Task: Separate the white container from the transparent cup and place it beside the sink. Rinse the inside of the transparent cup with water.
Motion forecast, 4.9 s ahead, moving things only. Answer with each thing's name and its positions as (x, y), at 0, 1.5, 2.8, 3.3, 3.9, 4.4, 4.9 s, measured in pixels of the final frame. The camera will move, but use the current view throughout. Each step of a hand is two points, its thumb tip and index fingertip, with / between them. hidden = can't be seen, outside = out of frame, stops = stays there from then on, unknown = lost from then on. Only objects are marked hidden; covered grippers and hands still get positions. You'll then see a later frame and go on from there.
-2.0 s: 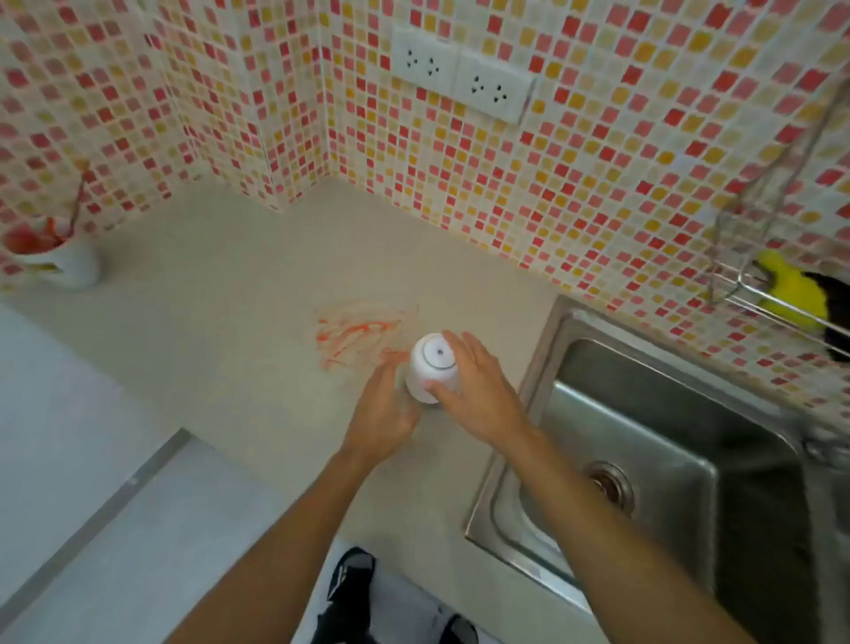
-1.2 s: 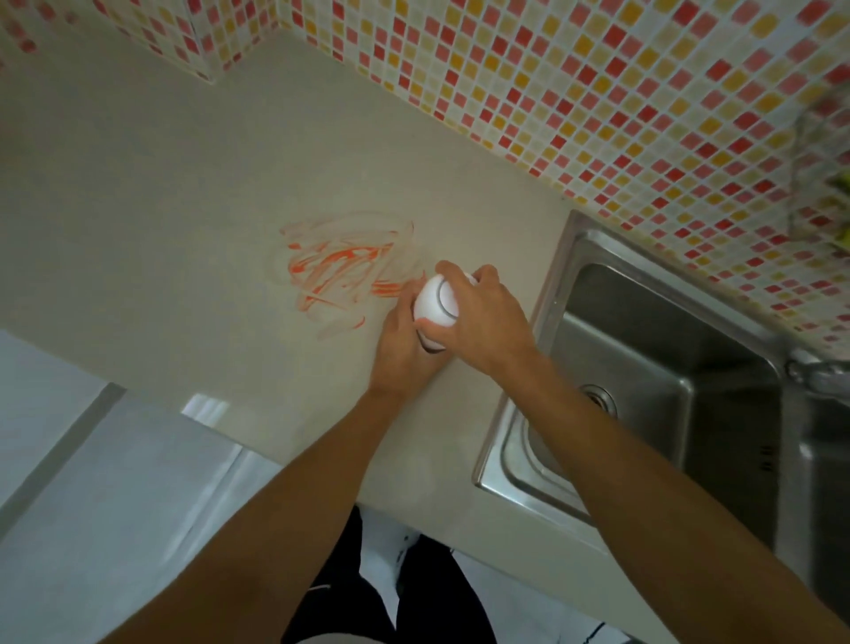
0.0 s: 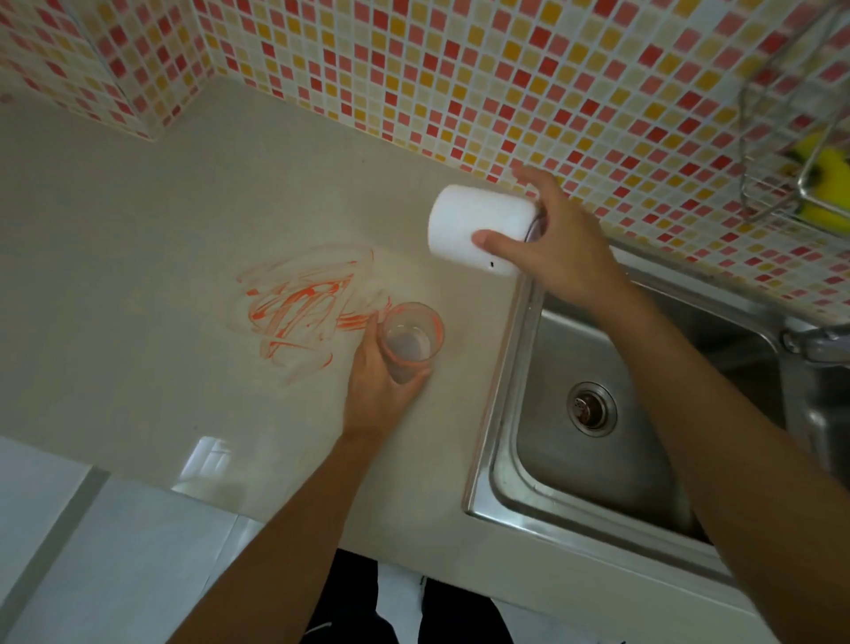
white cylindrical container: (482, 230) (459, 286) stops
transparent cup: (409, 340) (417, 354) (591, 434) (708, 389) (821, 355) (836, 371) (847, 373)
chrome faucet handle: (797, 343) (797, 343) (797, 343) (797, 343) (801, 349) (798, 347) (815, 349)
left hand: (431, 366)/(373, 311) (446, 378)/(402, 326) (579, 458)/(612, 410) (715, 412)/(695, 362) (821, 393)/(817, 326) (841, 410)/(840, 342) outside
right hand: (477, 236)/(514, 170) (531, 376)/(525, 364) (662, 503)/(665, 475) (830, 416)/outside (817, 375)/(802, 359) (804, 367)/(798, 355) outside

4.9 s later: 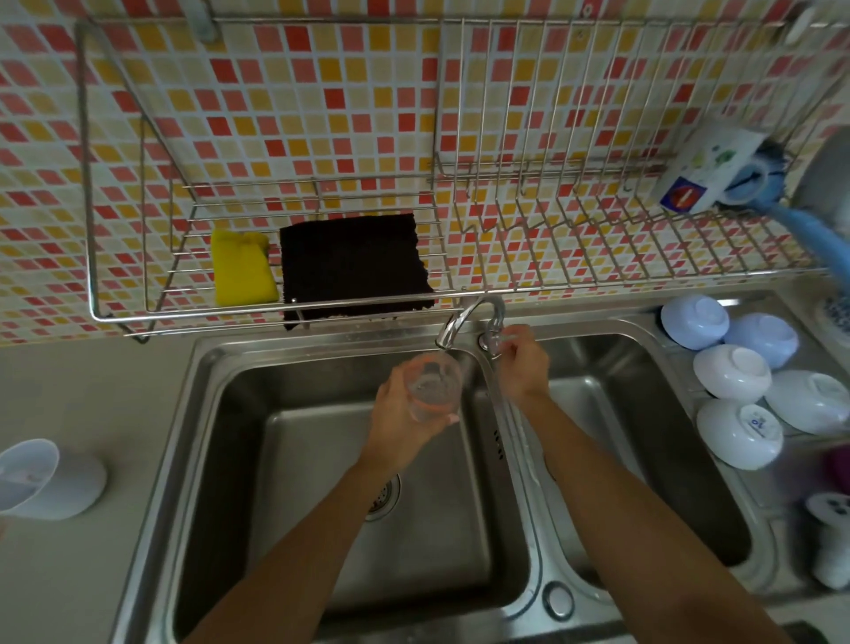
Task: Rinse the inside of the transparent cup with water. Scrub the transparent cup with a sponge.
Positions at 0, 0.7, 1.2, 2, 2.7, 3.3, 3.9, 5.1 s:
transparent cup: (433, 386) (442, 394) (439, 389) (382, 473) (372, 464) (275, 475) (197, 425) (228, 419)
yellow sponge: (243, 268) (243, 268) (243, 268) (243, 268) (243, 268) (243, 268) (213, 250) (252, 440)
left hand: (461, 421)/(430, 360) (464, 426)/(437, 367) (462, 422)/(435, 363) (374, 503)/(372, 452) (346, 506)/(362, 445) (284, 508)/(245, 461) (219, 452)/(159, 395) (233, 454)/(222, 384)
right hand: (509, 345)/(507, 335) (516, 466)/(511, 425) (518, 465)/(511, 427) (513, 466)/(509, 427) (498, 461)/(504, 425) (381, 468)/(382, 434) (195, 273)/(212, 286) (257, 479)/(220, 456)

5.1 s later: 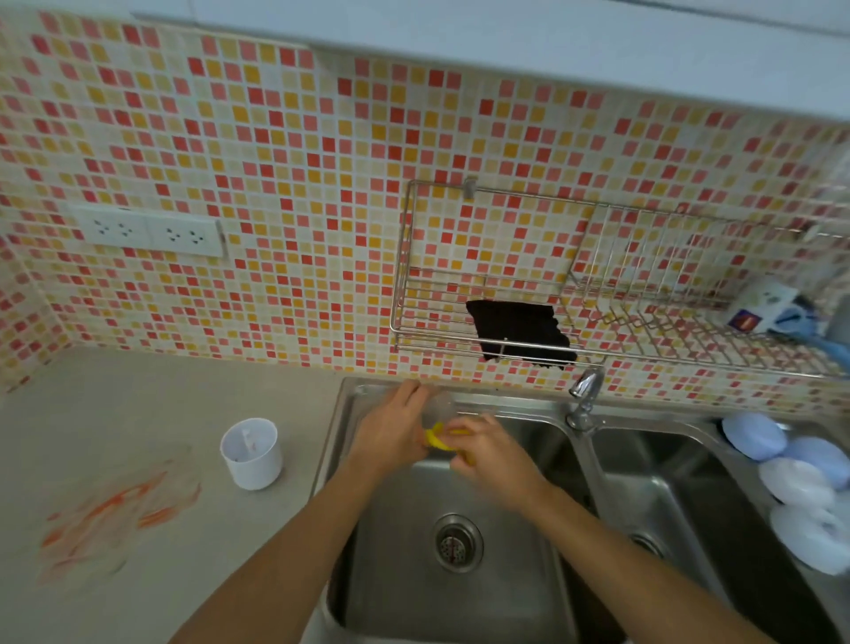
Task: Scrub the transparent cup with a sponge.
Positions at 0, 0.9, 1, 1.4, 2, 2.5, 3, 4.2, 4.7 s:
transparent cup: (436, 414) (439, 438) (442, 444) (460, 435) (474, 432) (475, 430) (475, 419) (475, 429) (468, 418)
yellow sponge: (440, 437) (439, 468) (453, 460) (461, 461) (474, 462) (474, 456) (480, 437) (469, 453) (473, 432)
left hand: (433, 440)/(436, 389) (426, 465)/(442, 409) (426, 471)/(444, 415) (450, 463)/(461, 406) (474, 459)/(478, 404) (475, 461)/(480, 404) (481, 453)/(476, 391) (474, 452)/(480, 401) (477, 445)/(471, 386)
right hand: (455, 459)/(432, 438) (459, 488)/(431, 464) (480, 495)/(447, 468) (477, 481)/(462, 466) (509, 476)/(476, 458) (498, 459)/(476, 448) (511, 443)/(491, 434) (495, 459)/(471, 446) (502, 449)/(482, 436)

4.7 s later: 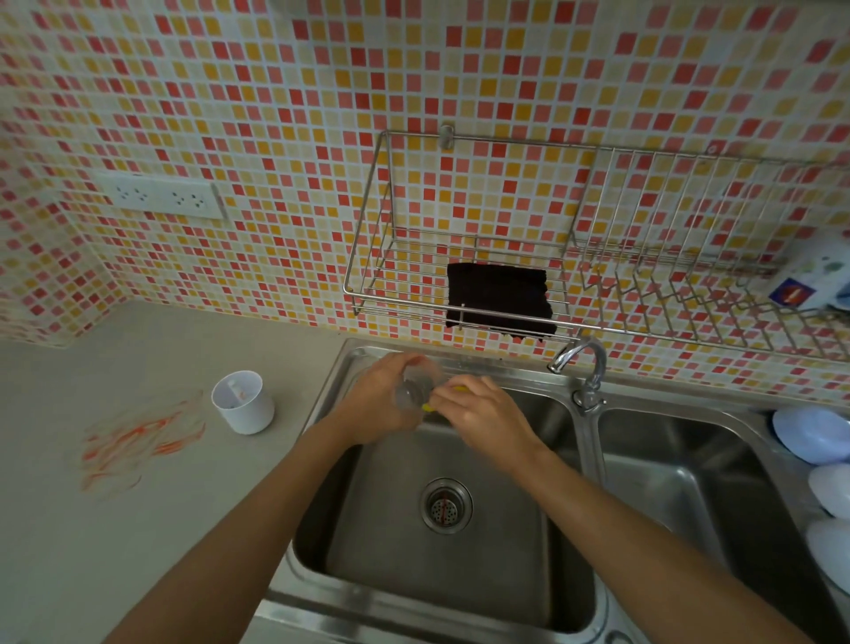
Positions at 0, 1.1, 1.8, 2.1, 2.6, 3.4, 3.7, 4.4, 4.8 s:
yellow sponge: (434, 401) (419, 424) (447, 401) (430, 396) (422, 409) (430, 400) (424, 410) (437, 388) (404, 425)
left hand: (424, 414)/(425, 354) (422, 423)/(425, 368) (428, 418)/(430, 354) (442, 417)/(421, 346) (417, 405)/(423, 351) (422, 405)/(433, 353) (425, 415)/(424, 350) (432, 420)/(436, 363) (417, 426)/(427, 370)
right hand: (454, 420)/(433, 406) (435, 425)/(417, 411) (451, 427)/(436, 415) (431, 413)/(432, 411) (440, 424)/(416, 404) (448, 415)/(424, 400) (432, 422)/(426, 409) (447, 416)/(426, 402) (423, 427)/(406, 413)

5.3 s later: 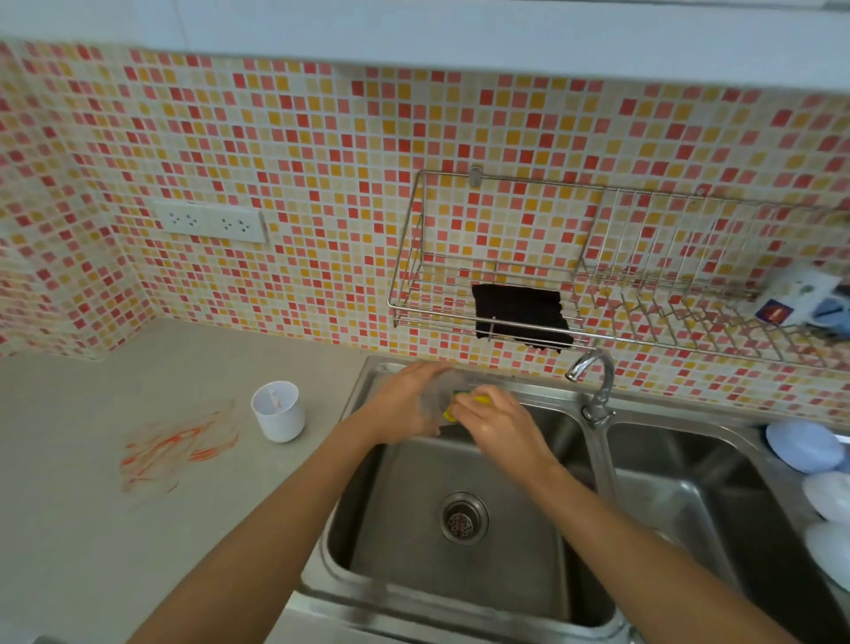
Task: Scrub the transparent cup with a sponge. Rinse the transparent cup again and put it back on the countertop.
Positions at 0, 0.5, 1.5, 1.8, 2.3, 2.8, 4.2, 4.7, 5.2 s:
transparent cup: (442, 397) (418, 383) (413, 395) (412, 383) (403, 374) (412, 393) (568, 404) (574, 404) (567, 406)
yellow sponge: (464, 404) (413, 406) (467, 420) (466, 319) (444, 304) (450, 301) stops
left hand: (445, 426)/(449, 365) (417, 407)/(422, 355) (409, 417)/(415, 365) (412, 407)/(414, 351) (405, 398)/(401, 344) (419, 423)/(412, 366) (581, 434)/(560, 394) (588, 429)/(567, 388) (585, 435)/(575, 394)
right hand: (475, 436)/(455, 417) (433, 422)/(410, 402) (460, 422)/(461, 417) (458, 313)/(460, 306) (441, 282)/(434, 289) (474, 318)/(472, 296) (588, 426)/(575, 410) (590, 421)/(581, 412) (589, 419)/(581, 410)

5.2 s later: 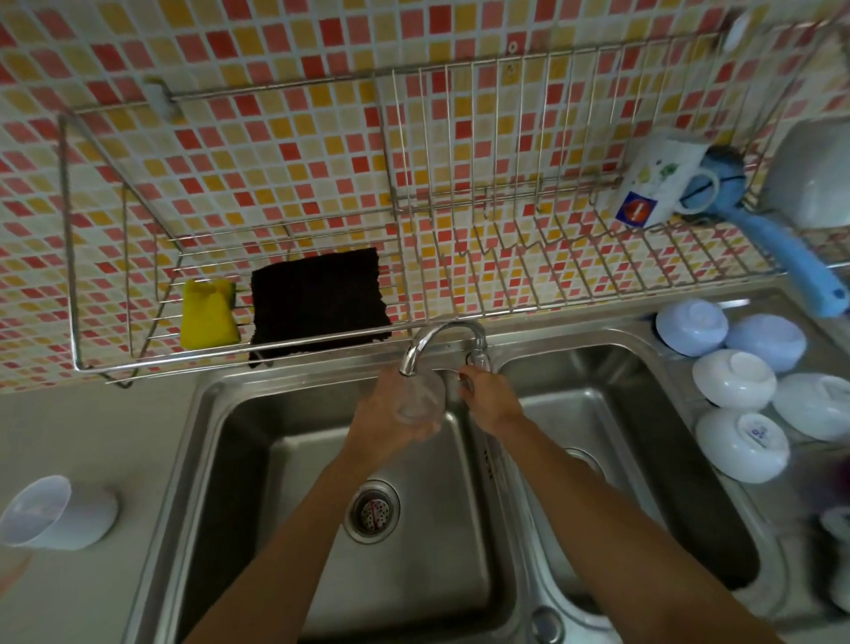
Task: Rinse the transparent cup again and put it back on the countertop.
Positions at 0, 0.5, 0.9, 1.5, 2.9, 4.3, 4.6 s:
transparent cup: (417, 400) (411, 409) (406, 423) (380, 438) (290, 564) outside outside
left hand: (443, 431)/(425, 378) (438, 441)/(409, 390) (433, 456)/(396, 400) (411, 471)/(369, 416) (299, 622)/(334, 562) outside outside
right hand: (464, 383)/(457, 372) (468, 373)/(465, 374) (488, 376)/(480, 372) (485, 404)/(487, 376) (432, 601)/(431, 592) (117, 581)/(136, 540) (114, 580)/(134, 541)

